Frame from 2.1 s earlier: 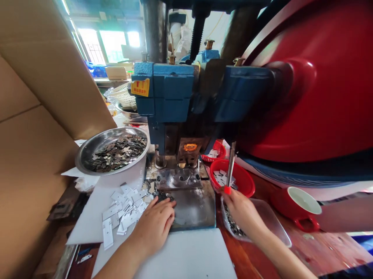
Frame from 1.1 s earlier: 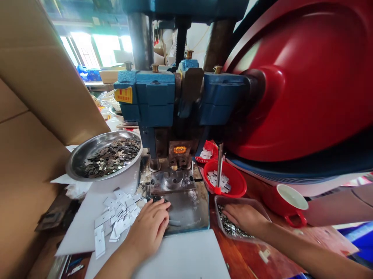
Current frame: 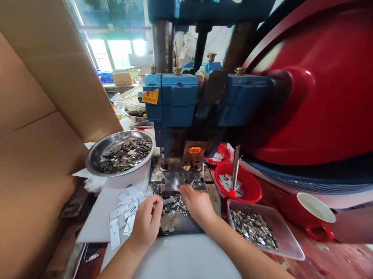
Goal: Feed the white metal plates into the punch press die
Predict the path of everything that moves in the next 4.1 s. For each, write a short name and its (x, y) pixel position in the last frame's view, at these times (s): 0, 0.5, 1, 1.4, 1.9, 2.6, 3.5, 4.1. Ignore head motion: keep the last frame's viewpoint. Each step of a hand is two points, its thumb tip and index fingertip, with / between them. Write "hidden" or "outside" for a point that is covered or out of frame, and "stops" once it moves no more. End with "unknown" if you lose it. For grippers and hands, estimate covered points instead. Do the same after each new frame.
white metal plate: (168, 201) (172, 203) (172, 203) (174, 197) (181, 187) (184, 173) stops
left hand: (160, 202)/(163, 203) (164, 203)/(166, 205) (164, 201)/(166, 203) (167, 196)/(170, 191) (177, 190)/(180, 179) (180, 173)/(182, 170) (158, 190)/(161, 191) (160, 201)/(163, 198)
right hand: (182, 189)/(181, 191) (195, 213)/(192, 217) (193, 206)/(191, 209) (191, 177)/(184, 174) (191, 187)/(186, 183) (189, 171)/(187, 171) (204, 177)/(202, 177) (210, 185)/(208, 185)

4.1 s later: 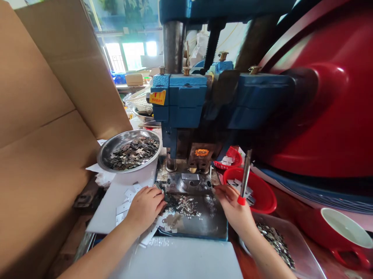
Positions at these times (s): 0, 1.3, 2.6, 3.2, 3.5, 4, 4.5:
white metal plate: (190, 177) (190, 177) (190, 177) (190, 177) (190, 177) (190, 177) (230, 183)
small metal clip: hidden (160, 182) (189, 173) (188, 172) hidden hidden hidden
left hand: (164, 200)/(168, 198) (155, 184)/(157, 178) (188, 173)/(190, 173) (186, 171)/(187, 169) (174, 170)/(175, 169) (152, 201)/(156, 199) (156, 221)/(155, 218)
right hand: (217, 190)/(215, 189) (201, 178)/(198, 179) (203, 182)/(191, 174) (202, 180)/(193, 175) (234, 189)/(223, 185) (237, 189)/(223, 185) (233, 179)/(230, 179)

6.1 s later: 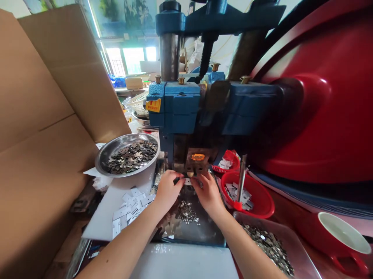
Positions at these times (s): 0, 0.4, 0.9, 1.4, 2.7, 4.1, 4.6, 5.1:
small metal clip: hidden hidden hidden hidden (174, 205) (183, 179) stops
left hand: (182, 179)/(184, 177) (184, 178)/(187, 173) (174, 227)/(176, 220) (175, 218)/(179, 219) (169, 206)/(174, 203) (180, 178)/(181, 175) (182, 178)/(184, 175) (183, 179)/(186, 175)
right hand: (194, 179)/(191, 179) (192, 177)/(189, 175) (215, 196)/(211, 195) (209, 199)/(204, 195) (204, 186)/(201, 188) (193, 178)/(190, 177) (199, 184)/(188, 178) (196, 186)/(188, 180)

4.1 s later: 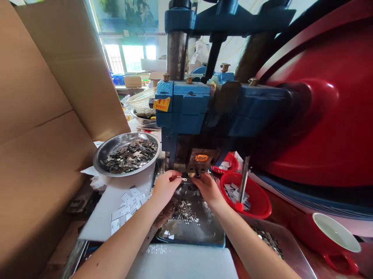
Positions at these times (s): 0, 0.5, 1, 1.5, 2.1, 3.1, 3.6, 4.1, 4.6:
white metal plate: (189, 181) (189, 181) (189, 181) (189, 181) (189, 181) (189, 181) (189, 181) (231, 192) hidden
left hand: (180, 178)/(182, 175) (183, 178)/(184, 176) (183, 180)/(186, 175) (185, 180)/(190, 176) (186, 180)/(192, 174) (176, 192)/(181, 176) (150, 201)/(155, 196) (161, 199)/(160, 198) (153, 230)/(156, 224)
right hand: (194, 178)/(190, 177) (199, 185)/(189, 179) (196, 186)/(189, 181) (198, 188)/(189, 182) (196, 186)/(189, 183) (248, 205)/(231, 203) (213, 187)/(208, 186) (235, 189)/(235, 185) (202, 225)/(199, 229)

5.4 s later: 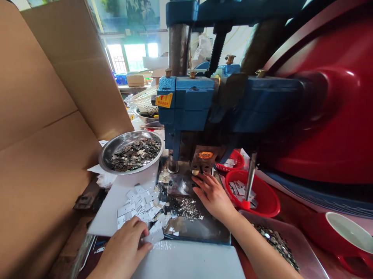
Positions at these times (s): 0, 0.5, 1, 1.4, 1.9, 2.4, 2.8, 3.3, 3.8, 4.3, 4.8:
white metal plate: (153, 237) (182, 198) (193, 193) (193, 195) (195, 178) stops
left hand: (145, 243)/(147, 239) (175, 202)/(180, 189) (189, 196)/(189, 185) (193, 196)/(199, 195) (190, 178)/(195, 176) (189, 176)/(192, 173) (190, 177)/(196, 173) (176, 202)/(177, 202) (177, 205)/(181, 204) (179, 209)/(179, 208) (177, 204)/(181, 203)
right hand: (196, 188)/(192, 178) (197, 193)/(189, 187) (198, 193)/(197, 194) (195, 205)/(192, 206) (199, 179)/(198, 179) (198, 176)/(198, 173) (198, 176)/(195, 173) (218, 192)/(214, 192) (209, 198)/(205, 198) (196, 176)/(193, 179) (195, 186)/(191, 179)

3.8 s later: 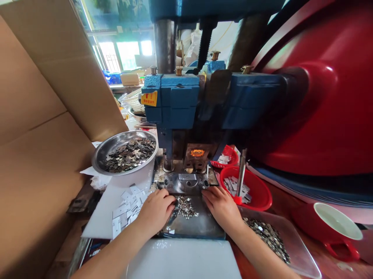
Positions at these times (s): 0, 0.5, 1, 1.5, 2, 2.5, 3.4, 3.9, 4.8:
white metal plate: (187, 177) (187, 177) (187, 177) (187, 177) (187, 177) (187, 177) (187, 177) (228, 178) hidden
left hand: (172, 204)/(176, 203) (174, 207)/(175, 206) (172, 202)/(176, 201) (182, 172)/(183, 169) (181, 174)/(182, 173) (181, 175)/(182, 171) (140, 214)/(143, 213) (147, 228)/(151, 221) (167, 203)/(171, 208)
right hand: (204, 195)/(200, 195) (190, 174)/(188, 177) (189, 184)/(186, 177) (198, 180)/(188, 175) (199, 181)/(187, 175) (196, 182)/(187, 177) unknown

